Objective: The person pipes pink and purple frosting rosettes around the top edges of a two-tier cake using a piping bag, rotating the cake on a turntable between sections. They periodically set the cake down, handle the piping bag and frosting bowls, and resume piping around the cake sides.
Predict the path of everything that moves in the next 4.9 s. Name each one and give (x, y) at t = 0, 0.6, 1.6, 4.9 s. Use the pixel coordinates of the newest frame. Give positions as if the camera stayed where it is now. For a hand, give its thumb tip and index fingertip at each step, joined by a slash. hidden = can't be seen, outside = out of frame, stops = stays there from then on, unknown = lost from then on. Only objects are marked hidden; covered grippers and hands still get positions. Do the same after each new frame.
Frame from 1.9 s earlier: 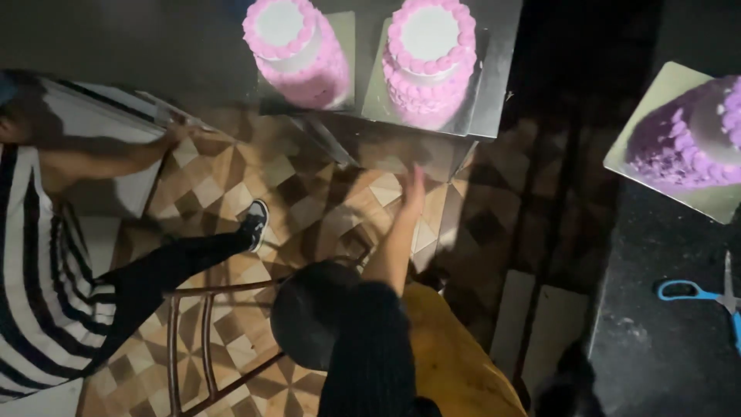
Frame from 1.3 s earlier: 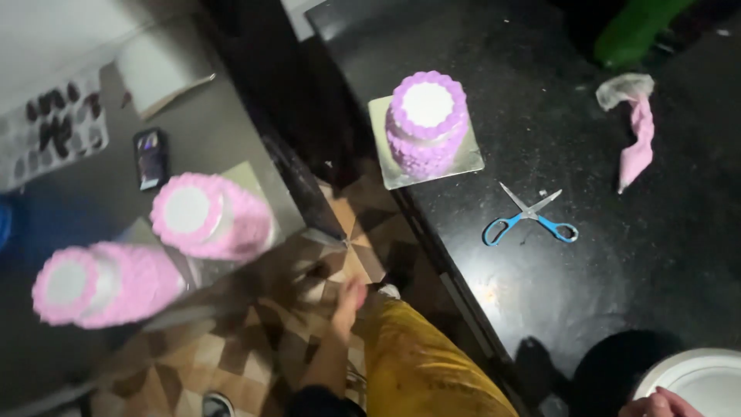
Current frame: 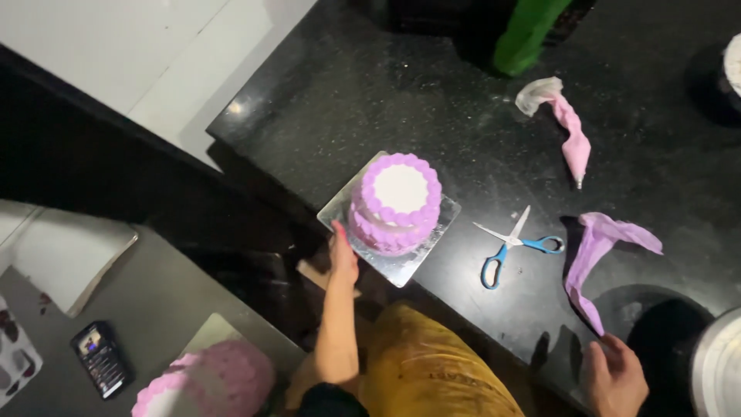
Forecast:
purple two-tier cake on board: (395, 206) (399, 209) outside outside
left hand: (334, 223)/(346, 220) (332, 228)/(360, 216) (664, 333)/(679, 339) outside
right hand: (593, 344)/(604, 338) (591, 357)/(605, 345) outside unknown

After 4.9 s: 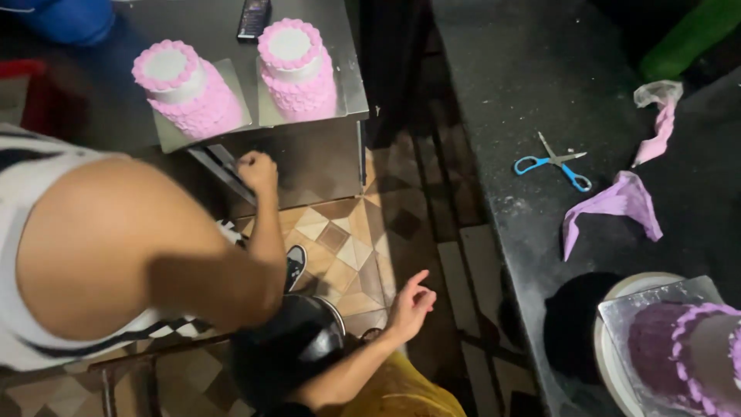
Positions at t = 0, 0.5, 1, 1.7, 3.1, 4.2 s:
crumpled empty pink piping bag: hidden (459, 331) (429, 328) (433, 329) (428, 316) (441, 330)
left hand: (433, 297)/(427, 274) (433, 343)/(428, 317) (407, 313)/(414, 318) (414, 313)/(420, 319) (427, 300)/(431, 302) (418, 322)/(421, 322)

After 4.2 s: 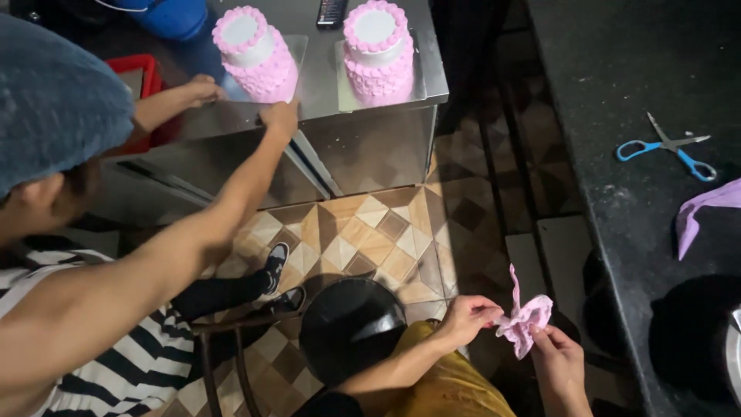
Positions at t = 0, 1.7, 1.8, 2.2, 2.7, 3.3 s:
crumpled empty pink piping bag: (524, 321) hidden hidden (510, 158) (512, 151) (514, 141)
left hand: (499, 311)/(501, 311) (328, 174)/(338, 171) (306, 171)/(309, 168) (228, 155)/(233, 152) (300, 101)/(292, 95) (267, 123)/(264, 120)

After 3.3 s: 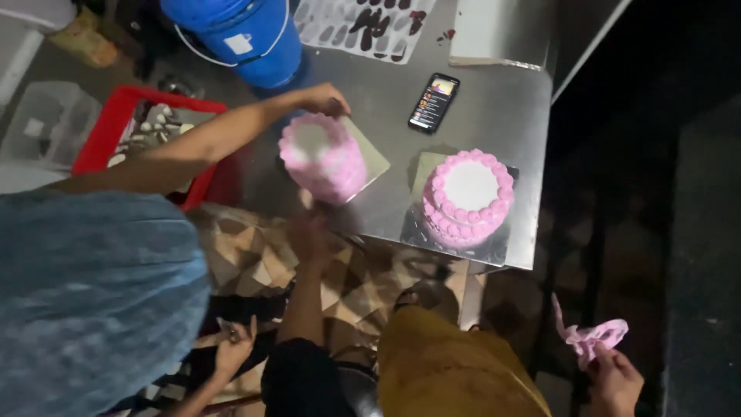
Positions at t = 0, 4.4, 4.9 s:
pink two-tier cake on board: (324, 158) (318, 183) (342, 204)
left hand: (322, 221)/(320, 217) (274, 219)/(278, 221) (332, 256)/(328, 247)

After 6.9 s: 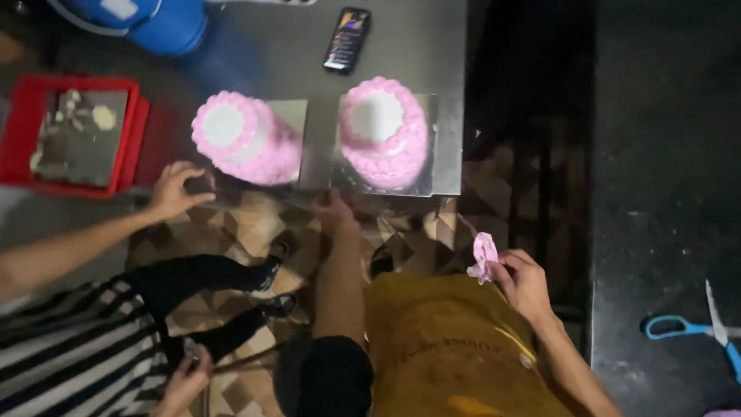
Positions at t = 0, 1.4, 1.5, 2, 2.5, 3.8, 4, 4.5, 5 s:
pink two-tier cake on board: (382, 133) (417, 155) (416, 153) (413, 141) (406, 149) (386, 153) (384, 152) (381, 153) (387, 151)
crumpled empty pink piping bag: (483, 256) (524, 246) (523, 248) (521, 252) (518, 251) (519, 253) (522, 254) (514, 248) (506, 249)
left hand: (335, 185)/(332, 189) (415, 222)/(414, 214) (420, 219)/(420, 212) (438, 202)/(438, 197) (358, 187)/(362, 188) (396, 212)/(399, 204) (397, 210)/(399, 202) (394, 209)/(399, 202) (407, 206)/(406, 201)
right hand: (495, 264)/(498, 260) (535, 257)/(543, 253) (533, 257)/(540, 252) (531, 262)/(536, 257) (527, 257)/(533, 254) (531, 262)/(535, 257) (533, 263)/(536, 258) (525, 256)/(529, 252) (517, 257)/(521, 252)

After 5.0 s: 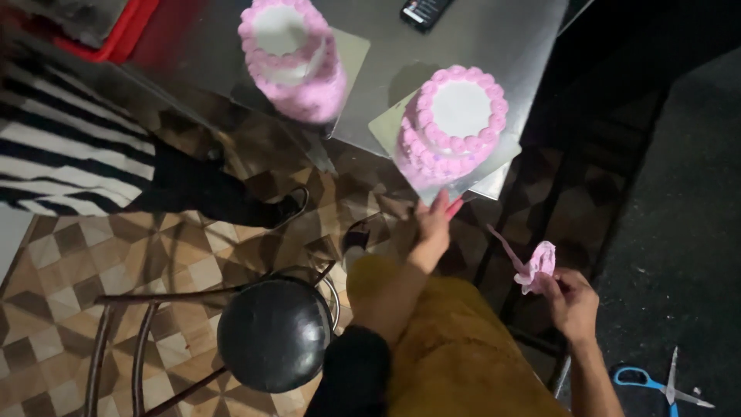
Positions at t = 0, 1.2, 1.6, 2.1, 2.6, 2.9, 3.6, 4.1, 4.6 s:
pink two-tier cake on board: (450, 126) (462, 124) (462, 124) (459, 132) (444, 124) (440, 139) (448, 134) (441, 116) (434, 113)
left hand: (445, 190)/(442, 184) (382, 142)/(377, 138) (441, 194)/(429, 192) (435, 195)/(432, 185) (393, 181)/(385, 176) (373, 161)/(376, 165) (443, 202)/(433, 195) (393, 175)/(389, 176) (388, 166)/(386, 163)

